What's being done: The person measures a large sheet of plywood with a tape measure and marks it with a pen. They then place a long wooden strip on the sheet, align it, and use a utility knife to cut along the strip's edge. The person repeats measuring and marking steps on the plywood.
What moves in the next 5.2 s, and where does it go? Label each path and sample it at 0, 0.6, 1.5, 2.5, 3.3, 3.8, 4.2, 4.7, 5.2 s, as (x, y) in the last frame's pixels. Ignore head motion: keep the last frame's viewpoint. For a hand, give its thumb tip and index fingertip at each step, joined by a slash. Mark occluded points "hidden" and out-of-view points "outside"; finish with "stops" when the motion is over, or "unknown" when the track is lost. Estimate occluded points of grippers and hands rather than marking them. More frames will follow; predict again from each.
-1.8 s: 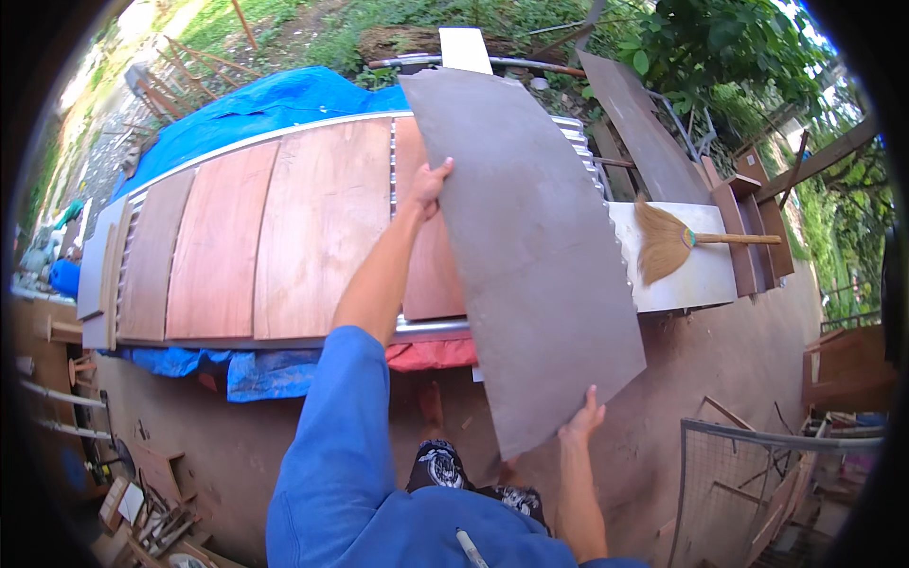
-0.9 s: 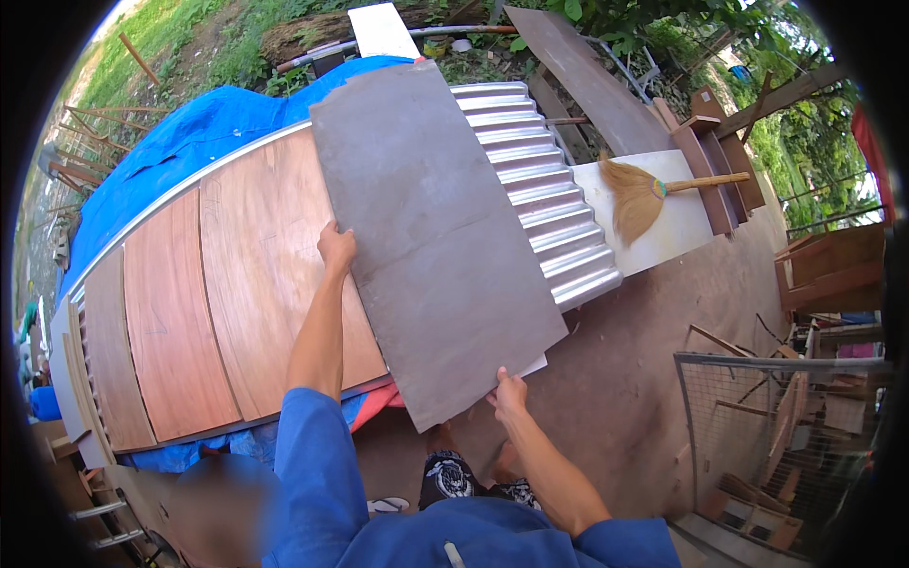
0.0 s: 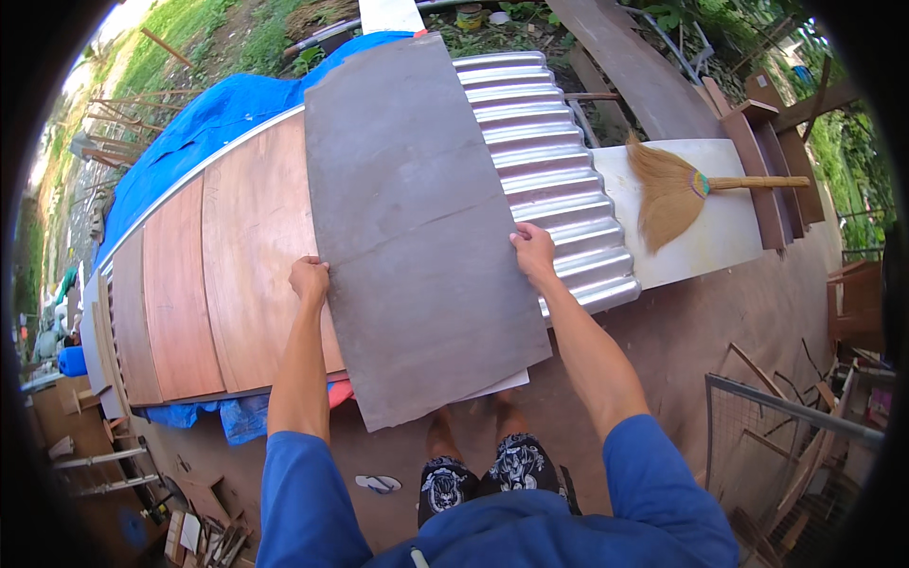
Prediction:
gray plywood offcut panel: (415, 227) (408, 226) (403, 291) stops
left hand: (326, 264)/(318, 262) (337, 256)/(330, 255) (486, 559)/(486, 564) outside outside outside outside outside outside
right hand: (511, 236)/(514, 227) (521, 229)/(527, 222) (457, 405)/(466, 394) (379, 558)/(380, 551) outside outside outside outside outside

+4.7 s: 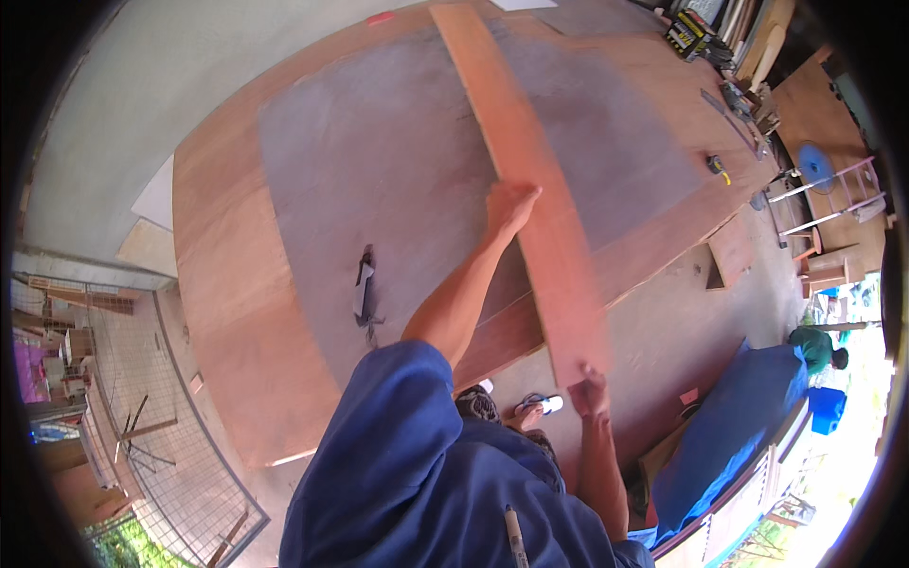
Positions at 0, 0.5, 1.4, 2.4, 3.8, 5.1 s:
long reddish wooden strip: (533, 185) (561, 197) (561, 202) (561, 202) (561, 202) hidden
yellow tape measure: (716, 165) (716, 165) (716, 165) (716, 165) (661, 328) outside
left hand: (539, 191)/(518, 195) (354, 295)/(336, 281) (572, 316)/(571, 299) (585, 429)/(577, 413) (608, 457)/(602, 456) outside
right hand: (587, 365)/(580, 346) (616, 342)/(611, 337) (498, 507)/(494, 507) (654, 389)/(654, 385) (657, 317)/(631, 292) (337, 485)/(335, 489)

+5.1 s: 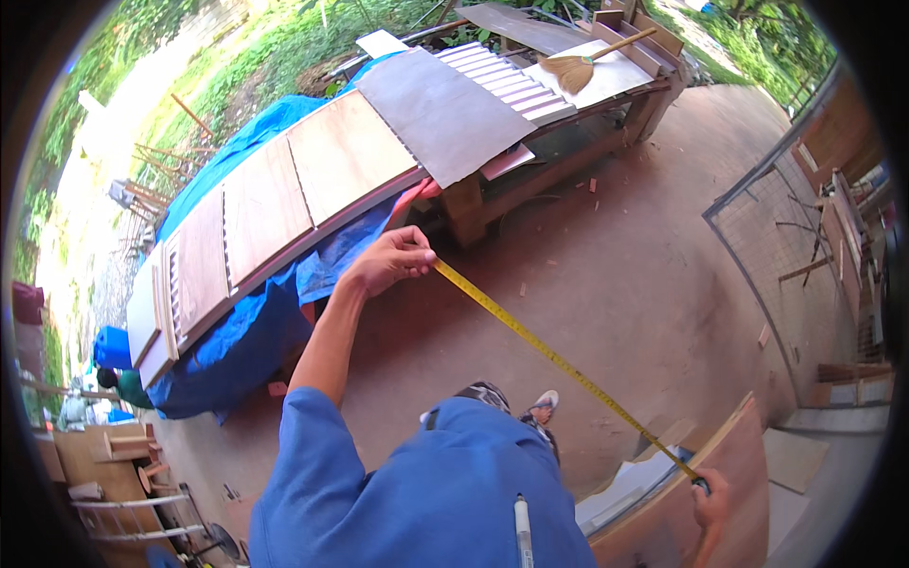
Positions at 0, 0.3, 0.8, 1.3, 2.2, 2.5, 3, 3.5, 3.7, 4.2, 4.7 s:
yellow tape measure: (702, 486) (707, 392) (512, 149) (466, 148) (447, 151) (445, 142) (448, 129) (459, 133) (483, 172) (507, 381) outside
left hand: (432, 258)/(428, 255) (416, 281)/(409, 280) (318, 225)/(316, 227) (317, 223)/(315, 228) (318, 222)/(313, 227) (320, 221)/(316, 223) (320, 222)/(317, 223) (318, 233)/(318, 233) (304, 218)/(303, 216) (422, 141)/(421, 141) (644, 353)/(645, 352)
right hand: (695, 490)/(697, 477) (694, 402)/(693, 393) (505, 152)/(516, 155) (460, 149)/(477, 158) (443, 151)/(462, 158) (446, 147)/(466, 151) (448, 137)/(468, 136) (451, 140)/(470, 138) (471, 171)/(485, 170) (495, 397)/(514, 384) (460, 567)/(480, 567)

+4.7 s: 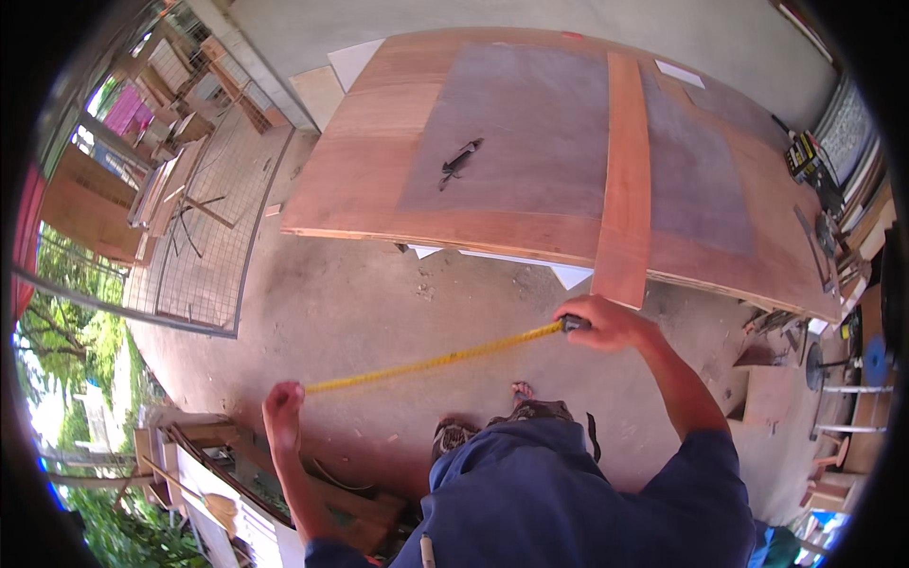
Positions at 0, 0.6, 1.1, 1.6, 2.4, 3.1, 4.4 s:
long reddish wooden strip: (628, 177) (628, 177) (625, 146) (679, 153) (700, 164) stops
yellow tape measure: (574, 324) (541, 255) (437, 198) (424, 169) (501, 191) (591, 225) (499, 202)
black utility knife: (460, 160) (460, 160) (460, 160) (460, 160) (655, 225) (693, 231) (693, 231)
left hand: (300, 390)/(299, 388) (415, 199)/(412, 203) (431, 177)/(440, 181) (444, 174)/(426, 167) (647, 242)/(636, 241) (572, 212)/(578, 208) (401, 198)/(396, 196)
right hand: (572, 339)/(559, 320) (525, 273)/(543, 252) (583, 265)/(636, 243) (704, 317)/(731, 273) (650, 255)/(646, 251) (595, 222)/(604, 198) (492, 195)/(494, 201)

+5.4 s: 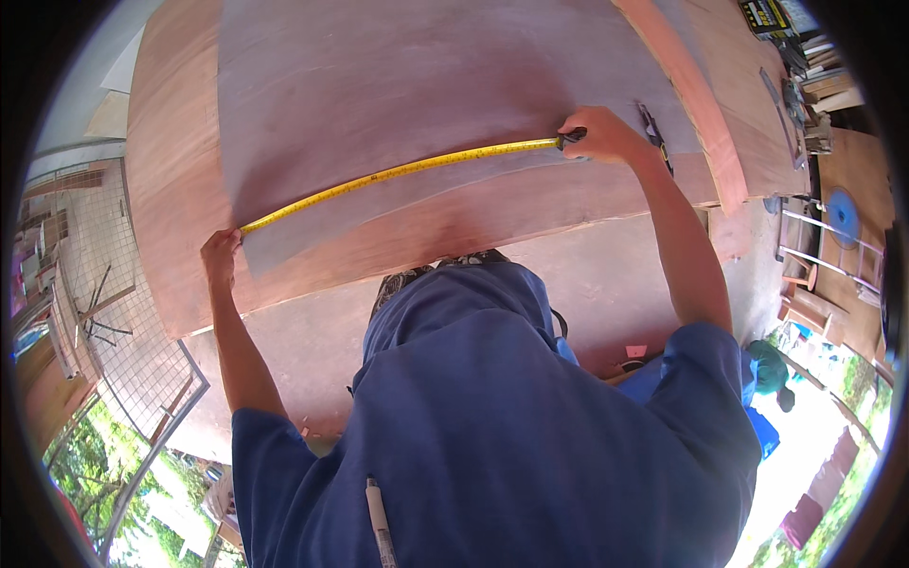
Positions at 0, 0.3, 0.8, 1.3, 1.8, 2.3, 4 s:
yellow tape measure: (571, 138) (572, 143) (572, 151) (574, 158) (572, 162) (571, 173) (571, 176)
clear pen with white grip: (379, 524) (379, 524) (379, 524) (379, 524) (379, 524) (379, 524) (642, 193)
left hand: (235, 231)/(237, 230) (236, 230)/(237, 228) (236, 230)/(235, 228) (237, 241)/(237, 239) (240, 239)/(240, 238) (243, 240)/(244, 233) (432, 183)/(435, 174)
right hand: (571, 153)/(565, 133) (569, 162)/(566, 136) (567, 167)/(563, 142) (568, 172)/(564, 146) (569, 174)/(568, 148) (554, 188)/(550, 141) (705, 170)/(641, 190)

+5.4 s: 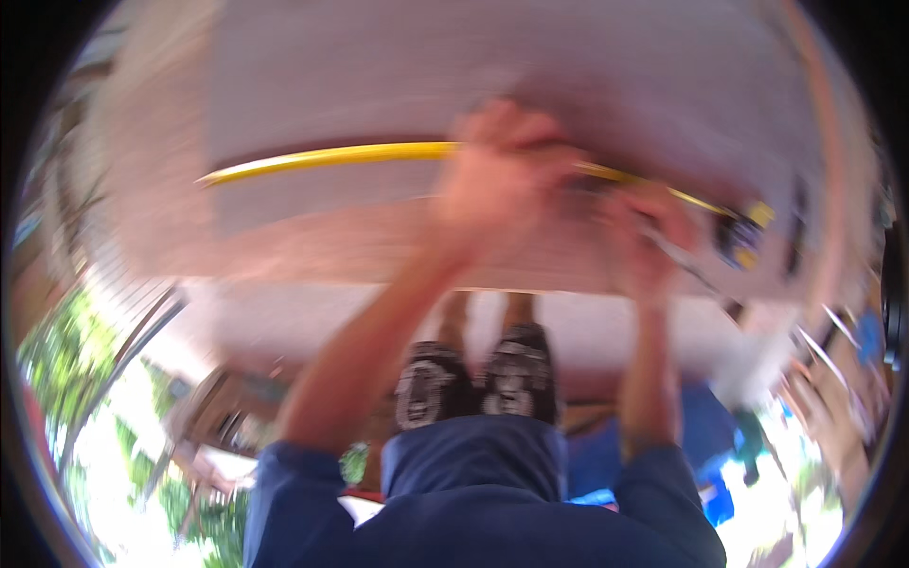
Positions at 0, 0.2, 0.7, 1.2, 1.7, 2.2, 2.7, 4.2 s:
clear pen with white grip: (675, 256) (670, 239) (659, 242) (655, 236) stops
right hand: (613, 202)/(617, 199) (627, 202)/(631, 197) (607, 201)/(616, 199) (605, 191)/(611, 192) stops

